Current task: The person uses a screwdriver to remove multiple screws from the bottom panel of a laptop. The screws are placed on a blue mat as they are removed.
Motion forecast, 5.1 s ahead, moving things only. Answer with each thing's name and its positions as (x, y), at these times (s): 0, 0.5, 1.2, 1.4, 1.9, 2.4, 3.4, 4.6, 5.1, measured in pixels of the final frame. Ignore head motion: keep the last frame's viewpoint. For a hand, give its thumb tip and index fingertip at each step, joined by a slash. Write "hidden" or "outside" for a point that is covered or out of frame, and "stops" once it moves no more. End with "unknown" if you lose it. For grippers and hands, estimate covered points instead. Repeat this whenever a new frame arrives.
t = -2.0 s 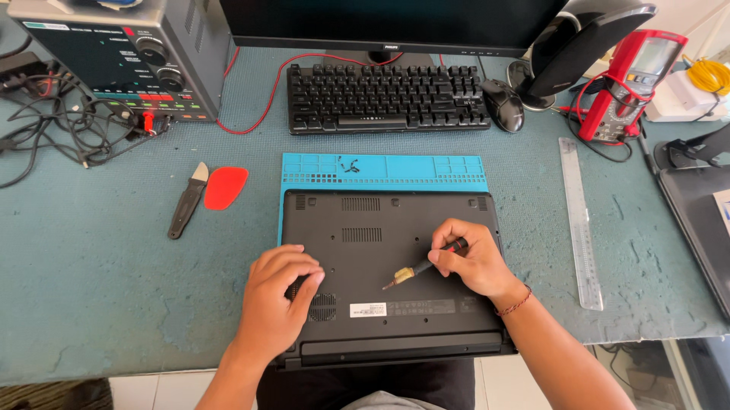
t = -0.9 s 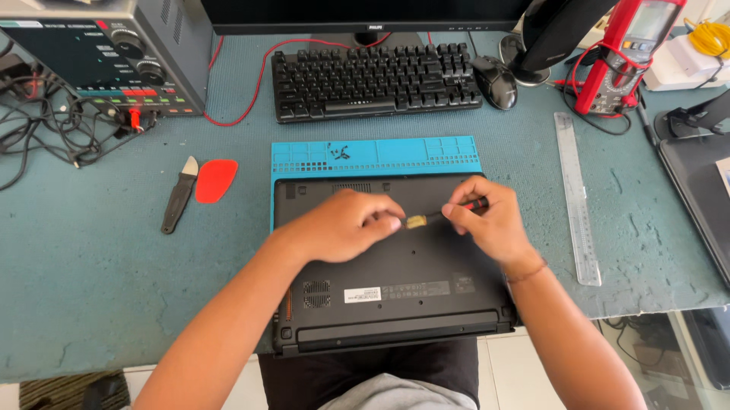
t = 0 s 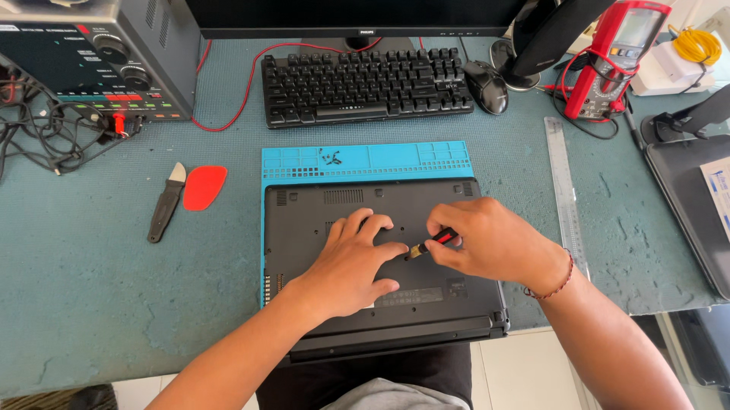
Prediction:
black and red screwdriver with a yellowish collar: (433, 241) (429, 244) (416, 249) (415, 251) (420, 248) (409, 250) stops
left hand: (392, 287)/(399, 254) (393, 288)/(401, 258) (393, 289)/(399, 258) (393, 289)/(395, 261) (402, 278)/(406, 246) (408, 264)/(401, 264) (398, 296)/(403, 245) stops
right hand: (429, 241)/(441, 237) (423, 241)/(437, 241) (408, 250)/(423, 249) (412, 252)/(425, 249) (413, 253)/(428, 248) (412, 254)/(421, 253) (415, 253)/(422, 251) (421, 266)/(411, 247) (418, 256)/(425, 251)

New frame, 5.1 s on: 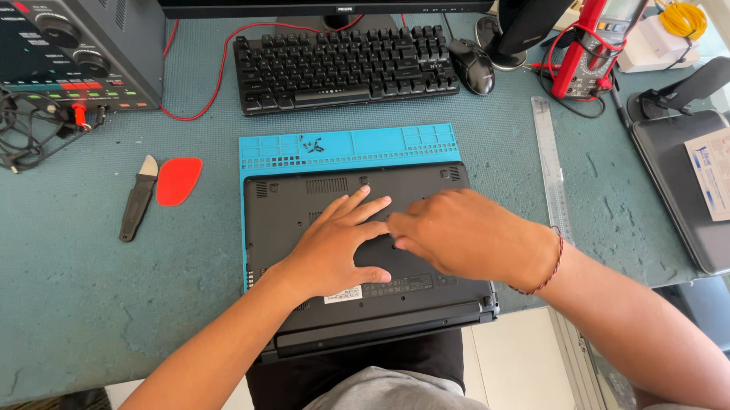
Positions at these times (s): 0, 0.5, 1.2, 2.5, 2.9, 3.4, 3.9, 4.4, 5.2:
black and red screwdriver with a yellowish collar: (400, 236) (402, 240) (403, 234) (405, 237) (403, 232) (409, 237) (427, 218) (433, 218) (448, 211)
tiny black screw: hidden hidden hidden hidden hidden (394, 248) (388, 240) (386, 229) hidden
left hand: (388, 284)/(391, 232) (389, 283)/(388, 234) (389, 282)/(388, 234) (388, 284)/(390, 233) (389, 282)/(391, 233) (389, 282)/(389, 233) (388, 252)/(389, 231) (378, 228)/(382, 230) (381, 192)/(374, 200)
right hand: (405, 242)/(412, 236) (410, 256)/(400, 240) (401, 243)/(408, 230) (410, 244)/(401, 230) (402, 234)/(412, 225) (420, 237)/(407, 234) (441, 220)/(430, 208) (450, 207)/(446, 207) (461, 202)/(463, 200)

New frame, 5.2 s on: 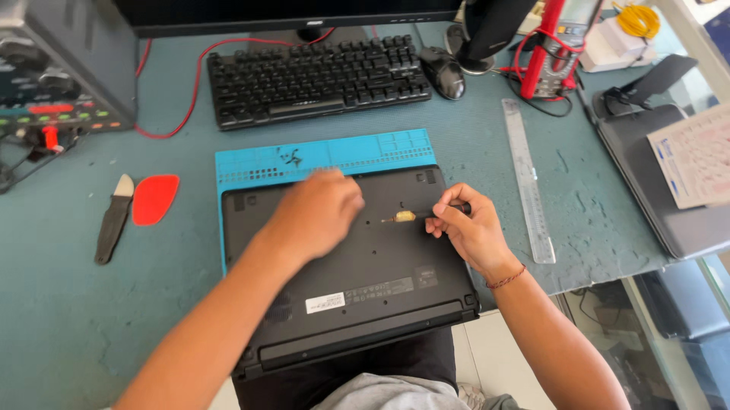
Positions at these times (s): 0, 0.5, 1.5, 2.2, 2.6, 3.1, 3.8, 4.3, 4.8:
black and red screwdriver with a yellowish collar: (425, 214) (496, 228) (496, 272) (518, 286) (512, 293) (513, 294) (511, 297) (511, 296) (503, 296)
left hand: (357, 199)/(352, 206) (419, 292)/(435, 240) (372, 290)/(393, 260) (452, 345)/(471, 301) (443, 332)/(475, 299) (448, 331)/(477, 299) (487, 301)/(491, 299) (485, 296)/(495, 296) (483, 308)/(494, 290)
right hand: (437, 205)/(439, 203) (501, 226)/(504, 222) (493, 264)/(502, 266) (525, 288)/(527, 285) (509, 297)/(519, 293) (509, 302)/(512, 293) (508, 303)/(510, 296) (507, 301)/(506, 296) (503, 301)/(528, 305)

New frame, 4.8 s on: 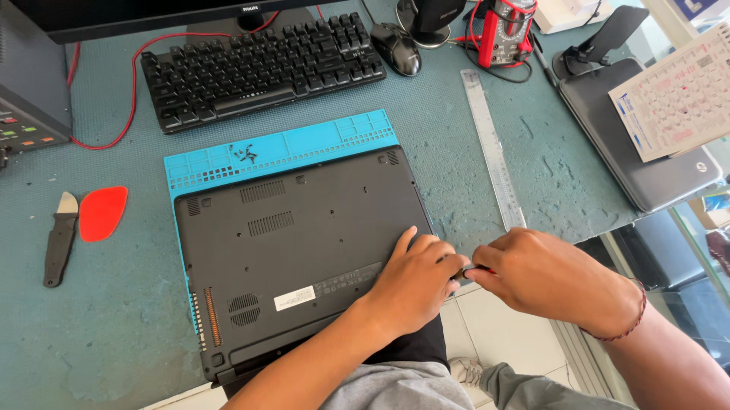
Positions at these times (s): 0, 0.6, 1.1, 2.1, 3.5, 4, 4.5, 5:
left hand: (454, 284)/(462, 265) (444, 304)/(452, 261) (444, 304)/(452, 263) (445, 293)/(451, 264) stops
right hand: (470, 275)/(496, 276) (484, 275)/(470, 280) (461, 280)/(468, 265) (491, 284)/(463, 278) (486, 291)/(463, 280) (471, 275)/(482, 271) (476, 286)/(466, 271) (475, 277)/(472, 276)

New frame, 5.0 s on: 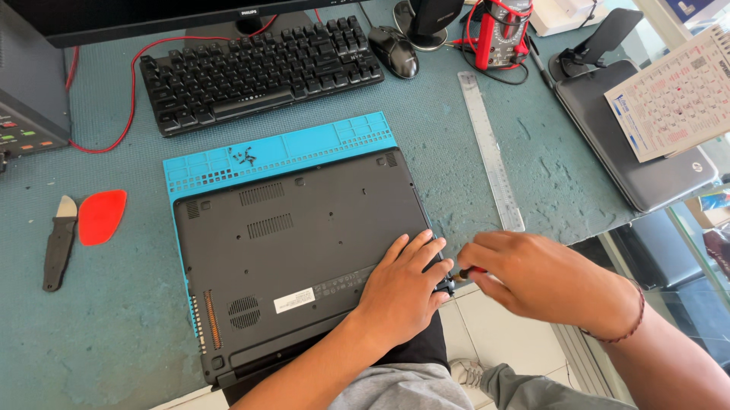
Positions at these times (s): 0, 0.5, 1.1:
black and red screwdriver with a yellowish collar: (470, 272) (469, 272) (479, 251)
left hand: (443, 295)/(449, 261) (443, 295)/(449, 262) (439, 272)/(440, 268)
right hand: (472, 277)/(469, 275) (468, 275)/(474, 274) (482, 250)/(484, 246)

